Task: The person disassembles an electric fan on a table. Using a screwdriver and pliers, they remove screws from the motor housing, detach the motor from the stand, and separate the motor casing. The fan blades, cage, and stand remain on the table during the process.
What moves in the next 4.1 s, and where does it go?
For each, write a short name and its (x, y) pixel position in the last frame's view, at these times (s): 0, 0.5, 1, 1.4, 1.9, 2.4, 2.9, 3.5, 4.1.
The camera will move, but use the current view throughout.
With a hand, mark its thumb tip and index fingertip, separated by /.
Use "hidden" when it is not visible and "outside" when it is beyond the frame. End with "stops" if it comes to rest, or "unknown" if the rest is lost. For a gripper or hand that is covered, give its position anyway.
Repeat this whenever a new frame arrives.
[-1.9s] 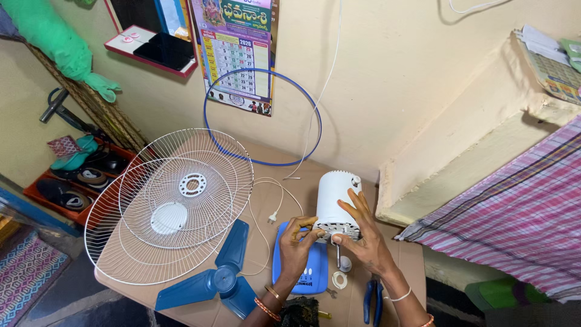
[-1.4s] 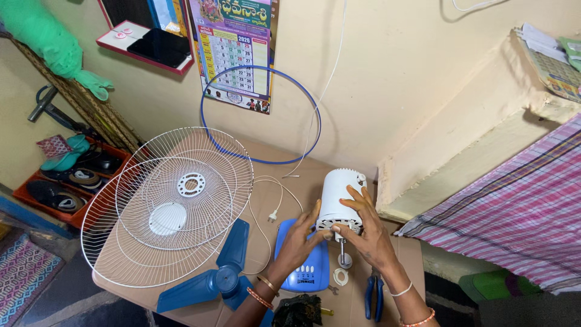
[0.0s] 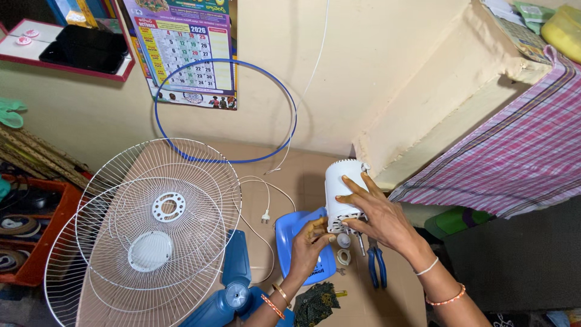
left hand: (333, 237)/(328, 220) (334, 233)/(330, 235) (332, 238)/(309, 197) (328, 241)/(323, 172) (329, 237)/(325, 173) (334, 233)/(322, 187) (321, 231)/(320, 222) (325, 234)/(321, 223) (330, 232)/(323, 223)
right hand: (348, 226)/(337, 198) (345, 225)/(334, 199) (343, 226)/(330, 199) (347, 227)/(332, 195) (346, 222)/(332, 196) (346, 216)/(345, 183) (352, 234)/(349, 226) stops

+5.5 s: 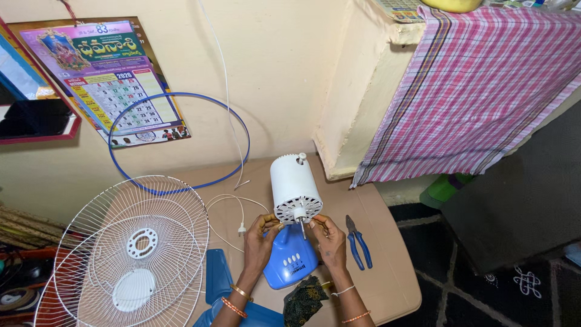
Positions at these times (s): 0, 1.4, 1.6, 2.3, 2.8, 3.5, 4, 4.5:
left hand: (282, 227)/(278, 218) (284, 224)/(278, 213) (285, 218)/(279, 198) (310, 217)/(305, 195) (305, 216)/(310, 201) (305, 213)/(312, 198) (280, 210)/(284, 191) (298, 230)/(285, 210)
right hand: (312, 223)/(311, 219) (317, 216)/(323, 203) (317, 212)/(323, 200) (313, 217)/(322, 203) (312, 222)/(319, 214) (313, 222)/(320, 212) (309, 264)/(308, 261) (310, 306)/(302, 301)

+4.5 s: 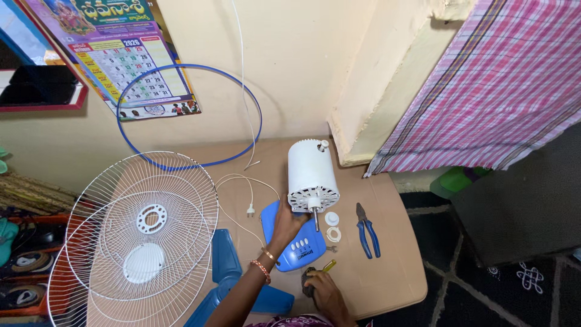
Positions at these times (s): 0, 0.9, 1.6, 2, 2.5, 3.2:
fan body with white motor and blue base: (311, 179) (298, 175) (262, 185) (330, 180) (314, 180) (315, 185)
dark patterned cloth: (309, 282) (362, 262) stops
left hand: (310, 215)/(297, 194) (297, 205)/(291, 193) (285, 217)/(281, 206) (323, 208)/(320, 194) (312, 207)/(308, 195) (298, 156)/(299, 142)
right hand: (317, 289)/(309, 284) (330, 229)/(329, 217) (332, 248)/(330, 244) (340, 248)/(340, 244) (345, 250)/(342, 244) (328, 174)/(339, 150)

